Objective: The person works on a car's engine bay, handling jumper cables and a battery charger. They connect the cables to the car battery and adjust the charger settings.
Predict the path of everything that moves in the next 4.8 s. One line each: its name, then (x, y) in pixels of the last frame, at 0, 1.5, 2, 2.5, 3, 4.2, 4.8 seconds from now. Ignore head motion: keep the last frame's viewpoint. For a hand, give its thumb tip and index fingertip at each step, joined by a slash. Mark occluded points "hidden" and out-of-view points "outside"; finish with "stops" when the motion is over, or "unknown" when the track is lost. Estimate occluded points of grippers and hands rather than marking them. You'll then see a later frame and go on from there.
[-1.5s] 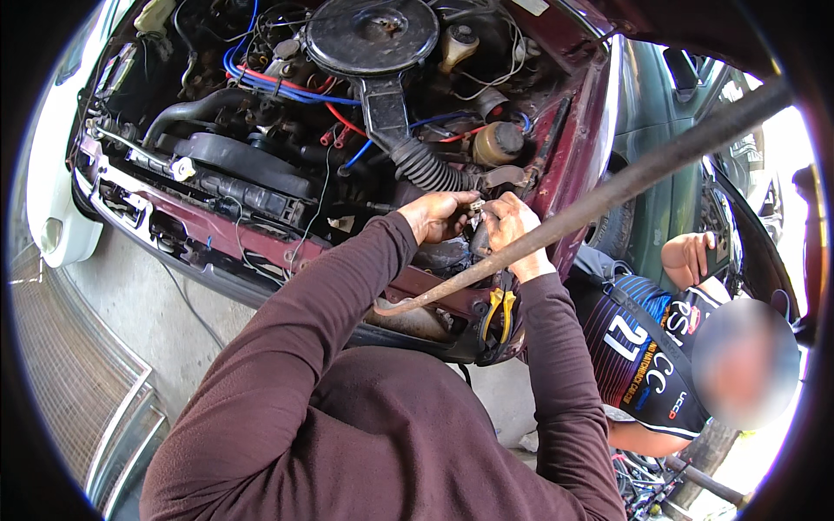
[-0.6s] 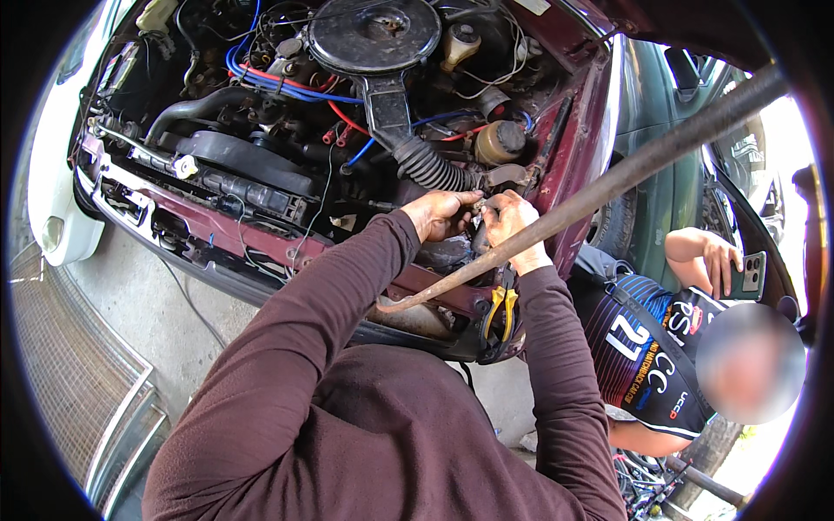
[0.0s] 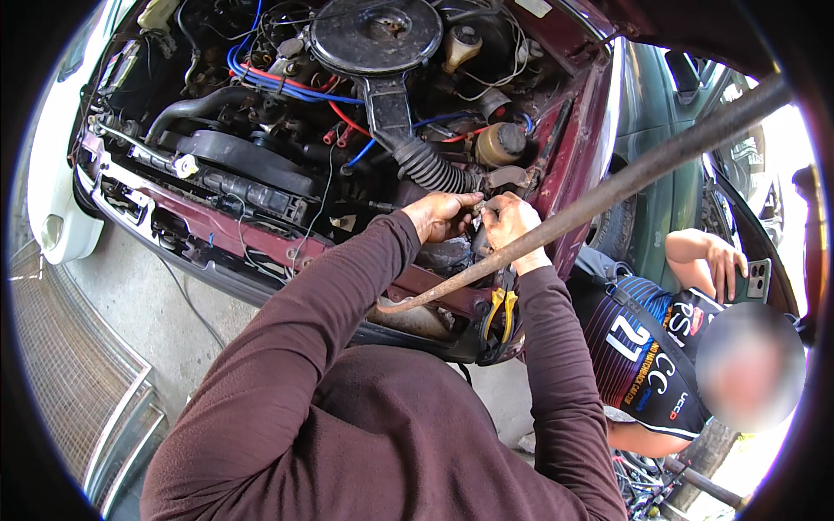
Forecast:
red and black wire stripper: hidden hidden hidden hidden hidden (455, 397) (266, 288)
test light with thin green wire: (297, 247) (297, 247) (297, 247) (340, 255) (327, 255) (193, 333) (184, 290)
left hand: (481, 194)/(479, 206) (235, 392)/(231, 382) (185, 260)/(176, 243) (307, 333)/(329, 316) (311, 333)/(323, 320) (191, 393)/(200, 374) unknown
right hand: (485, 210)/(490, 208) (384, 42)/(387, 28) (429, 470)/(394, 452) (339, 141)/(374, 146) (349, 164)/(369, 164) (440, 430)/(459, 397) (270, 313)/(265, 278)

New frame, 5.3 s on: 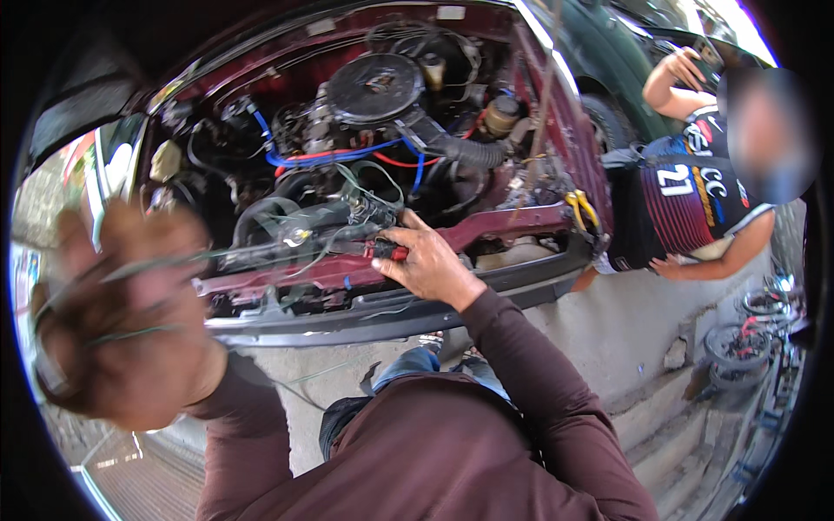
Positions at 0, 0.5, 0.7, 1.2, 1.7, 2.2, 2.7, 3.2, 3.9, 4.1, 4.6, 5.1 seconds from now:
red and black wire stripper: (371, 249) (567, 363) (574, 385) (547, 479) outside outside outside outside stops
test light with thin green wire: (332, 228) (547, 333) (573, 369) (521, 472) outside outside outside hidden hidden hidden hidden hidden
left hand: (75, 366)/(105, 295) (552, 442)/(568, 433) (589, 382)/(607, 358) (446, 334)/(453, 326) (471, 317)/(466, 315) (512, 367)/(510, 360) (553, 352)/(556, 339) (540, 440)/(547, 419) (398, 405)/(396, 388) (380, 363)/(379, 349) (372, 185)/(364, 173) (378, 99)/(358, 92)
right hand: (377, 265)/(384, 236) (504, 416)/(504, 365) (539, 406)/(523, 375) (525, 477)/(532, 475) outside outside outside outside (543, 499)/(543, 500) (572, 458)/(571, 456) (537, 301)/(537, 296) (578, 229)/(601, 203)

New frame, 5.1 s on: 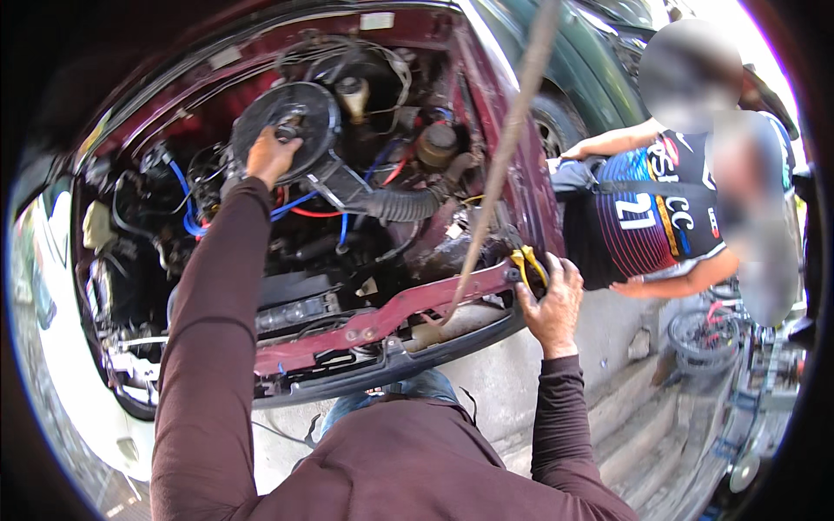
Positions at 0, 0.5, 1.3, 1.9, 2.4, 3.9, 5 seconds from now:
yellow-handled pliers: (528, 266) (524, 261) (452, 519) outside outside stops
short scrap of wire: hidden (282, 100) hidden hidden hidden (410, 441) (320, 387)
left hand: (296, 139)/(274, 130) (273, 118)/(275, 124) (373, 385)/(372, 377) (464, 397)/(475, 385) (520, 515)/(517, 509) (406, 451)/(402, 436) (293, 425)/(299, 429)
right hand: (524, 286)/(553, 256) (526, 283)/(544, 257) (449, 508)/(443, 508) outside (494, 497)/(478, 489) (418, 443)/(419, 438) (382, 366)/(392, 373)

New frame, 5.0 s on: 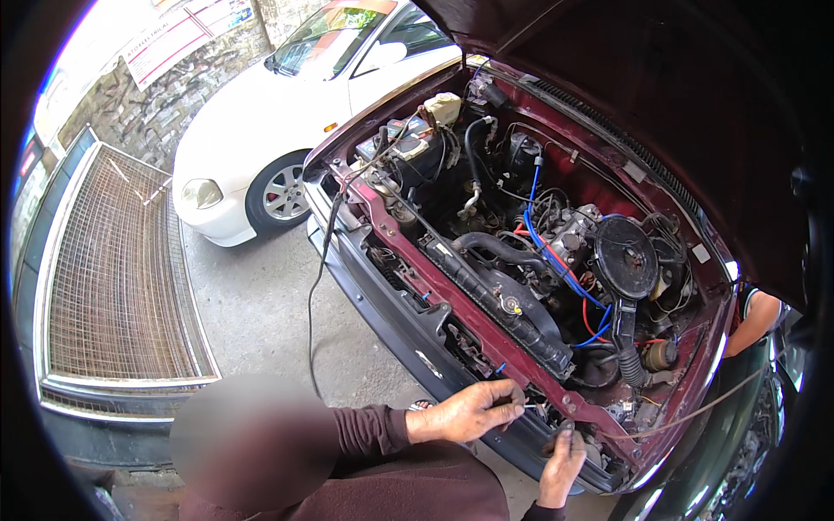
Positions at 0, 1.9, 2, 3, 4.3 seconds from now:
short scrap of wire: (536, 406) hidden hidden hidden (675, 399)
left hand: (522, 410)/(516, 415) (450, 276)/(412, 260) (450, 277)/(413, 261) outside (553, 348)/(533, 330)
right hand: (566, 430)/(553, 440) (685, 415)/(687, 410) (685, 415)/(687, 411) (687, 388)/(687, 382) (676, 403)/(677, 399)

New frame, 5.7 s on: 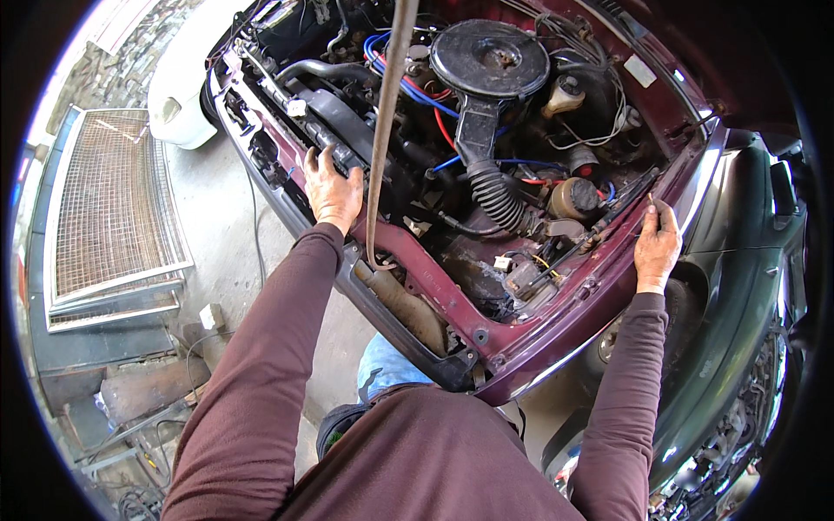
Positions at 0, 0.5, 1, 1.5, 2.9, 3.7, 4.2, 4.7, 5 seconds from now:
left hand: (353, 170)/(328, 147) (349, 170)/(324, 147) (340, 176)/(320, 149) (337, 182)/(318, 153) (338, 178)/(315, 151) (335, 178)/(312, 152) (334, 168)/(310, 146) (337, 163)/(310, 143) (341, 163)/(310, 145)
right hand: (653, 206)/(653, 201) (653, 204)/(654, 200) (655, 212)/(656, 205) (661, 222)/(661, 215) (663, 218)/(663, 212) (663, 215)/(663, 209) (658, 206)/(660, 200) (656, 199)/(656, 194) (656, 199)/(657, 192)

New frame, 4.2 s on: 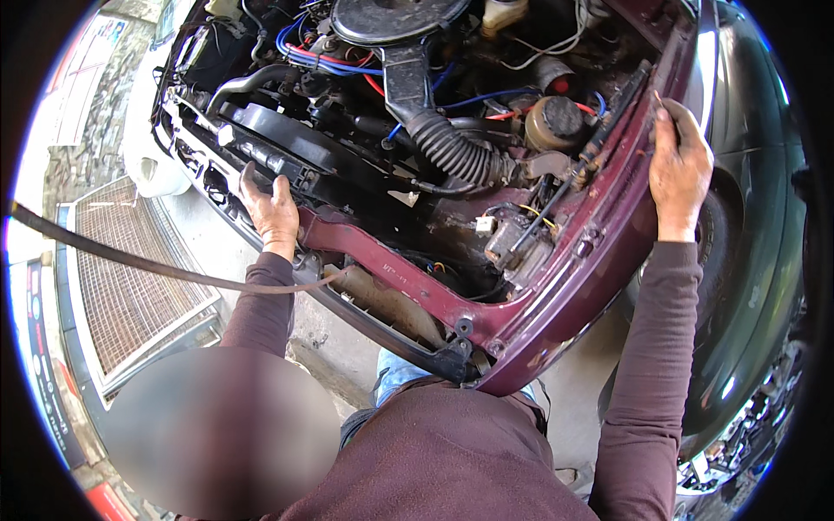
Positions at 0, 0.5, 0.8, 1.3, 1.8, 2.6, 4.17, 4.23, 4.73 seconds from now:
left hand: (278, 179)/(249, 167) (282, 172)/(251, 163) (284, 171)/(250, 166) (292, 175)/(255, 167) (305, 171)/(269, 165) (254, 246)/(265, 220) (174, 93)/(174, 83) stops
right hand: (662, 110)/(662, 102) (657, 101)/(656, 94) (657, 101)/(656, 92) (656, 104)/(657, 94) (661, 110)/(660, 100) (404, 424)/(410, 380) (158, 85)/(168, 62) (162, 85)/(170, 62) (177, 65)/(179, 64)

